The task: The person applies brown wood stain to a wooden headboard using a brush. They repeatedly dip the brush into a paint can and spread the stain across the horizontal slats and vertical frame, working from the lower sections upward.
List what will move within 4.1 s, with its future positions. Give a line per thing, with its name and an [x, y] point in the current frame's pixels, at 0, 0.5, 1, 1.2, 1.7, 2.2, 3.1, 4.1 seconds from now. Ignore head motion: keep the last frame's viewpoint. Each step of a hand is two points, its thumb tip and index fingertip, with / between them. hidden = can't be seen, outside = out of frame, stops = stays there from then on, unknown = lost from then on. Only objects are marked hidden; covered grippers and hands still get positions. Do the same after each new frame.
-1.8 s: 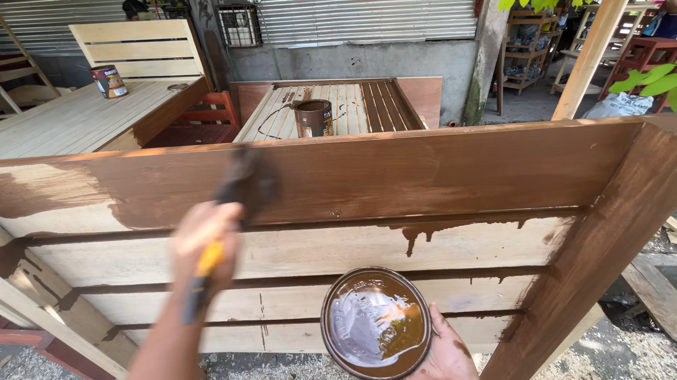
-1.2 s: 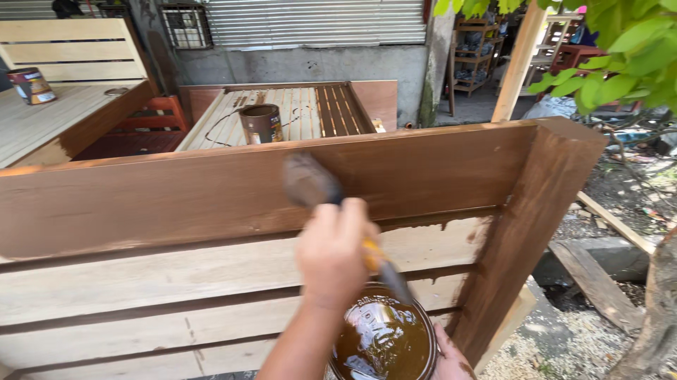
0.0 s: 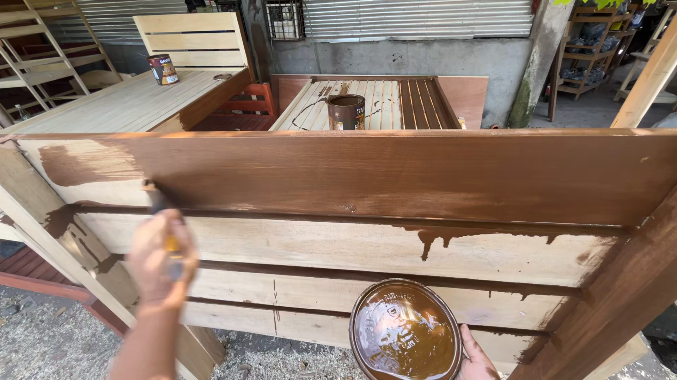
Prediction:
paintbrush with yellow and grey handle: [167, 230] [529, 282] [234, 260] [197, 269] [246, 265] [317, 263] [329, 276] [240, 269]
round paint can lid with brown stain: [405, 331] [444, 349] [401, 341] [391, 341] [411, 335] [420, 337] stops
left hand: [174, 220]/[178, 213] [542, 299]/[537, 281] [236, 254]/[243, 247] [191, 260]/[200, 250] [236, 252]/[246, 245] [319, 253]/[324, 244] [344, 270]/[350, 260] [240, 258]/[245, 249]
right hand: [464, 321]/[433, 320] [510, 339]/[477, 333] [455, 324]/[414, 331] [444, 323]/[408, 330] [469, 326]/[430, 332] [474, 325]/[432, 326] [479, 324]/[439, 323] [484, 328]/[443, 323]

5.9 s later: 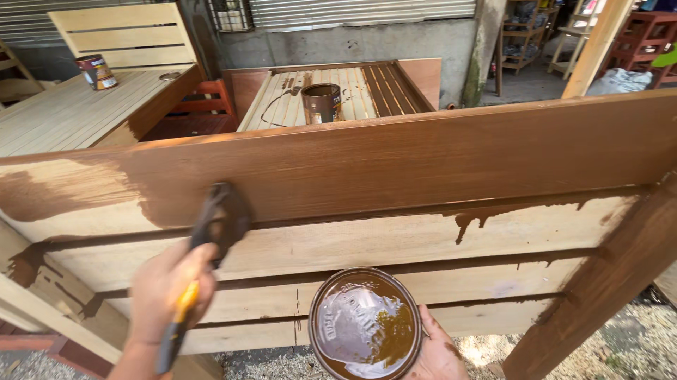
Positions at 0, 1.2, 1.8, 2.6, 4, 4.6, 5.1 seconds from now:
paintbrush with yellow and grey handle: [199, 264] [509, 184] [95, 283] [160, 372] [2, 246] [21, 272] [42, 289]
round paint can lid with brown stain: [365, 324] [447, 324] [308, 344] [244, 347] [232, 327] [222, 333] [191, 339]
left hand: [204, 251]/[212, 258] [512, 196]/[521, 185] [133, 267]/[125, 234] [170, 352]/[180, 340] [30, 245]/[6, 219] [53, 279]/[37, 268] [56, 291]/[51, 265]
right hand: [425, 305]/[387, 313] [500, 303]/[461, 308] [368, 315]/[328, 325] [291, 309]/[257, 326] [285, 304]/[260, 310] [272, 301]/[246, 308] [247, 302]/[201, 318]

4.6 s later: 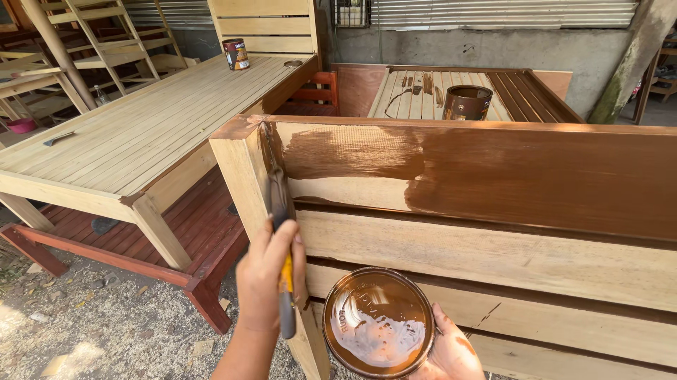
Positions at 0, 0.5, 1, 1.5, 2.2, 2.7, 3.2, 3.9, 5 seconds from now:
paintbrush with yellow and grey handle: [280, 222] [284, 241] [283, 239] [279, 244] [286, 234] [277, 267] [308, 340] [262, 252] [274, 227]
round paint can lid with brown stain: [379, 322] [370, 322] [356, 323] [347, 318] [339, 318] [345, 319] [332, 332] [319, 327] [342, 318]
left hand: [298, 233]/[295, 221] [291, 245]/[294, 220] [296, 234]/[298, 217] [294, 234]/[293, 223] [300, 233]/[295, 212] [294, 264]/[293, 254] [324, 347]/[334, 334] [273, 247]/[281, 221] [290, 225]/[288, 216]
right hand: [435, 304]/[404, 303] [426, 300]/[382, 303] [410, 295]/[367, 299] [408, 297]/[366, 303] [398, 300]/[356, 302] [404, 304]/[363, 306] [387, 311]/[347, 316] [379, 307]/[338, 312] [399, 304]/[359, 306]

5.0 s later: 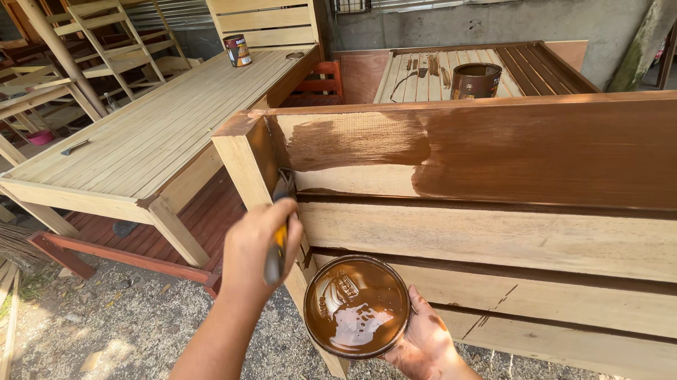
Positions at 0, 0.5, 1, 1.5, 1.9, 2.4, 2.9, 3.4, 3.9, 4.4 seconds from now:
paintbrush with yellow and grey handle: [281, 220] [304, 156] [407, 180] [401, 172] [347, 209] [471, 248] [343, 216] [304, 223] [329, 221] [367, 253]
round paint can lid with brown stain: [357, 306] [369, 303] [389, 308] [411, 309] [400, 308] [399, 307] [411, 306] [405, 305] [401, 305] [400, 306]
left hand: [297, 216]/[295, 207] [320, 158]/[316, 136] [423, 190]/[432, 172] [418, 166]/[409, 150] [358, 203]/[364, 195] [477, 253]/[480, 227] [354, 223]/[347, 194] [330, 222]/[326, 202] [339, 233]/[333, 206] [376, 245]/[373, 229]
right hand: [414, 290]/[373, 293] [427, 289]/[388, 292] [442, 289]/[404, 285] [465, 295]/[428, 293] [455, 287]/[415, 288] [451, 283]/[409, 287] [470, 294]/[431, 295] [460, 286]/[418, 289] [457, 287]/[414, 292] [451, 285]/[409, 285]

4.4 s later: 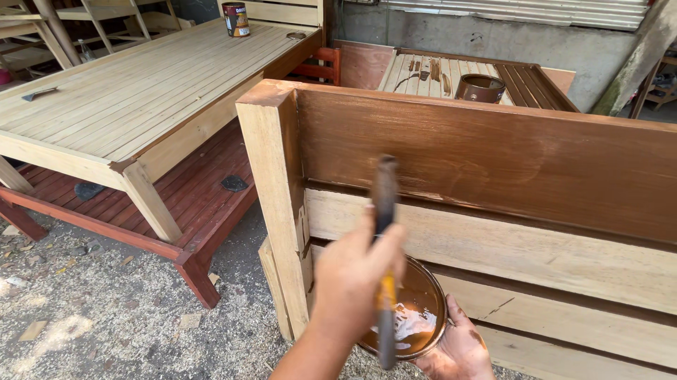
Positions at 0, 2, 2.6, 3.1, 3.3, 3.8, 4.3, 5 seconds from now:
paintbrush with yellow and grey handle: [385, 253] [466, 272] [306, 200] [394, 229] [532, 282] [323, 226] [313, 168] outside
round paint can lid with brown stain: [394, 307] [442, 324] [415, 300] [440, 311] [452, 329] [425, 313] [418, 316] [592, 378]
left hand: [394, 247]/[394, 229] [461, 298]/[476, 277] [338, 179]/[334, 164] [416, 229]/[413, 219] [557, 300]/[560, 273] [339, 222]/[341, 209] [335, 164]/[327, 160] outside
right hand: [447, 292]/[405, 288] [481, 307]/[442, 292] [483, 302]/[450, 286] [509, 311]/[473, 292] [528, 321]/[491, 304] [494, 313]/[458, 303] [485, 321]/[442, 308] outside/[661, 364]

